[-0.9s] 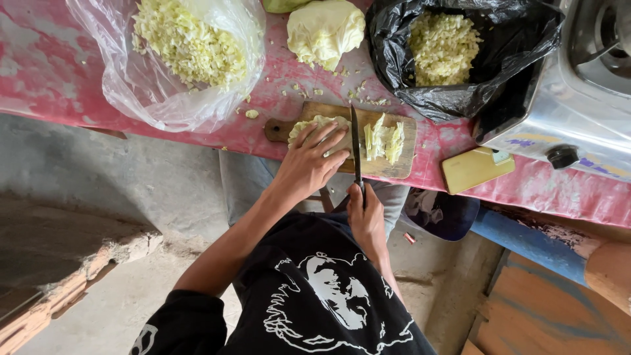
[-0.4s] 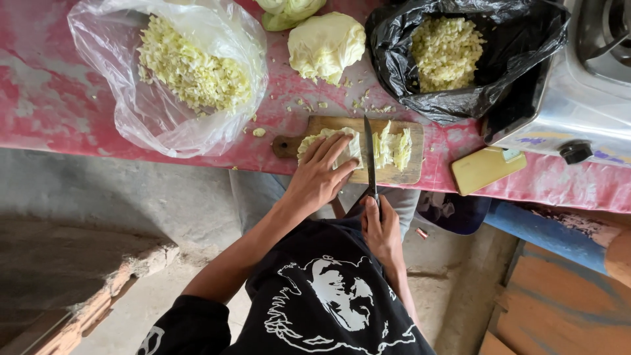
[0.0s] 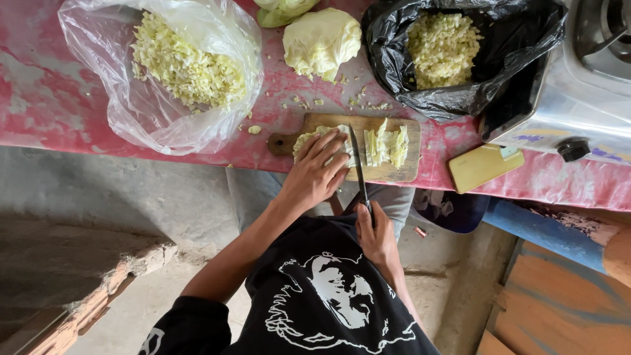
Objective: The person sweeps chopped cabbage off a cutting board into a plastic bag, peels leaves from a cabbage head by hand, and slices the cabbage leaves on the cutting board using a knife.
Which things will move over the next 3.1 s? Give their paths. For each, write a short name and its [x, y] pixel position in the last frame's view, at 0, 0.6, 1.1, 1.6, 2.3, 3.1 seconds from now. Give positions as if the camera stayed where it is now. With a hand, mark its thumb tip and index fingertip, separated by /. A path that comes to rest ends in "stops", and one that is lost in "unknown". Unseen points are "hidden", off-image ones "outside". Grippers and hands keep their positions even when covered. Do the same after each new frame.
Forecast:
right hand: [363, 205]/[356, 214] [357, 199]/[354, 206] [364, 193]/[357, 204] [362, 204]/[355, 217] [353, 195]/[350, 202] [366, 191]/[355, 204]

